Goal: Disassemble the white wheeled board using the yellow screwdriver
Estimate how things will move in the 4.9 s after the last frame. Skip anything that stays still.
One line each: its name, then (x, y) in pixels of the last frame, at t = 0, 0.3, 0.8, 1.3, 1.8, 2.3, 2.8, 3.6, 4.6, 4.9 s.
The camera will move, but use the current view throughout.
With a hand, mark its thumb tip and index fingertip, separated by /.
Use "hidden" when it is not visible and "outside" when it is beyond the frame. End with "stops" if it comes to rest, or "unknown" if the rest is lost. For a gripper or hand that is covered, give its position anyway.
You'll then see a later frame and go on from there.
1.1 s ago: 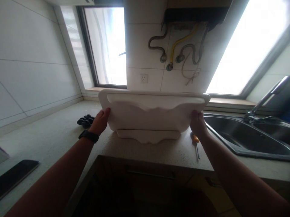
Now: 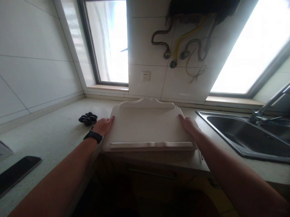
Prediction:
white rectangular board: (149, 125) (147, 127) (146, 127) (146, 128) (145, 129) (156, 137) stops
white scalloped rail: (152, 145) (152, 143) (152, 143) (152, 141) (150, 143) (150, 144) (154, 142) (148, 127) (104, 110) (104, 118)
white scalloped rail: (147, 104) (147, 108) (146, 110) (145, 113) (145, 113) (149, 114) stops
left hand: (114, 116)/(112, 126) (115, 121)/(111, 127) (114, 123)/(110, 128) (115, 124)/(111, 129) (115, 124)/(110, 129) (127, 125)/(127, 129) (136, 149)/(132, 144) (126, 133)/(122, 132) (95, 125)/(90, 125) (96, 131)/(91, 132)
right hand: (180, 115)/(182, 123) (177, 117)/(181, 124) (176, 119)/(180, 125) (175, 120)/(179, 124) (177, 116)/(180, 121) (177, 138)/(178, 135) (172, 145)/(175, 142) (169, 129)/(172, 123) (172, 142)/(171, 135) (173, 141)/(171, 135)

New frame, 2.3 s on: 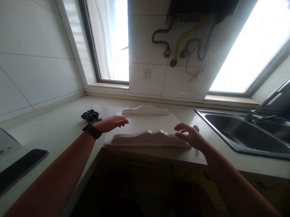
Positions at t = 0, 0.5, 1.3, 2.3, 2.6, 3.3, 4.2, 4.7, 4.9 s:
white scalloped rail: (150, 138) (153, 137) (148, 122) (106, 106) (106, 114) hidden (107, 121) (103, 125) (103, 125)
left hand: (128, 120)/(128, 124) (137, 143)/(133, 139) (128, 127)/(123, 126) (98, 120)/(93, 120) (99, 126)/(94, 127) unknown
right hand: (175, 133)/(176, 130) (171, 139)/(173, 137) (168, 124)/(170, 119) (171, 137)/(170, 131) stops

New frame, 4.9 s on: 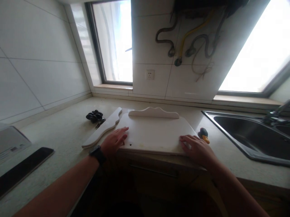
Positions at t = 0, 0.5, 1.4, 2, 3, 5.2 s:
white scalloped rail: (153, 113) (153, 113) (152, 111) (152, 112) (152, 110) (158, 108)
right hand: (183, 142)/(180, 141) (154, 104)/(157, 103) (148, 112)/(153, 110) (148, 111)/(153, 110) (153, 109)/(158, 107) (169, 116)/(172, 113)

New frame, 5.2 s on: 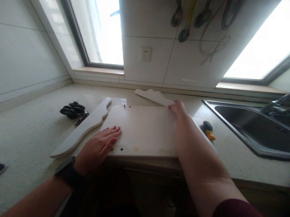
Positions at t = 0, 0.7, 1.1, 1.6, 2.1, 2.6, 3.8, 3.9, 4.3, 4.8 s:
white scalloped rail: (157, 98) (157, 96) (158, 94) (159, 89) (135, 94) (128, 109) (92, 112) (92, 112) (94, 115) (86, 123)
left hand: (116, 140)/(122, 131) (117, 139)/(122, 131) (117, 139)/(122, 131) (117, 138)/(123, 132) (111, 134)/(116, 123) (106, 128)/(102, 115) (84, 122)/(74, 127) (85, 123)/(74, 127) (86, 127)/(73, 130) (117, 137)/(114, 124)
right hand: (169, 107)/(172, 103) (170, 106)/(172, 101) (172, 103)/(175, 98) (172, 96)/(176, 91) (159, 95)/(159, 93) (151, 101)/(150, 98) (151, 99)/(148, 101) (150, 100)/(148, 102) (149, 102)/(148, 105) (141, 107)/(139, 108)

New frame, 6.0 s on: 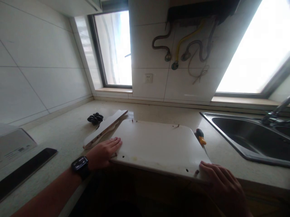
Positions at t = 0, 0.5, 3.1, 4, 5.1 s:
white rectangular board: (155, 143) (162, 118) (159, 150) stops
white scalloped rail: (106, 133) (106, 133) (106, 133) (140, 127) (145, 133)
white scalloped rail: (107, 125) (107, 125) (109, 123) (144, 128) (148, 141)
left hand: (108, 159)/(122, 143) (123, 110)/(118, 107) (105, 137)/(99, 137) (123, 140)/(117, 135) (112, 130)/(117, 132)
right hand: (203, 178)/(199, 168) (203, 116)/(209, 112) (205, 193)/(201, 179) (203, 193)/(202, 180) (200, 171)/(194, 156)

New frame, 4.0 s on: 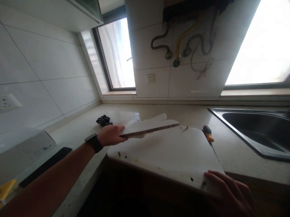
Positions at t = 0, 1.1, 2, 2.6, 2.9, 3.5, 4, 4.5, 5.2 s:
white rectangular board: (159, 146) (159, 146) (134, 139) (130, 135) (128, 132) (129, 124) (128, 120) (128, 118) (128, 117)
white scalloped rail: (143, 126) (149, 131) (136, 144) (136, 144) (138, 138) (138, 126) (136, 121) (135, 119) (134, 118)
white scalloped rail: (147, 127) (152, 140) (138, 137) (138, 135) (139, 129) (137, 120) (135, 116) (134, 114) (133, 113)
left hand: (128, 138)/(122, 135) (118, 130)/(123, 132) (97, 157)/(107, 148) (112, 165)/(110, 153) (118, 158)/(113, 153) (126, 143)/(119, 142) (128, 137)/(121, 135) (125, 137)/(123, 130) (128, 142)/(131, 134)
right hand: (210, 191)/(208, 177) (208, 169)/(199, 153) (177, 133)/(182, 132) (141, 175)/(148, 148) (139, 170)/(147, 138) unknown

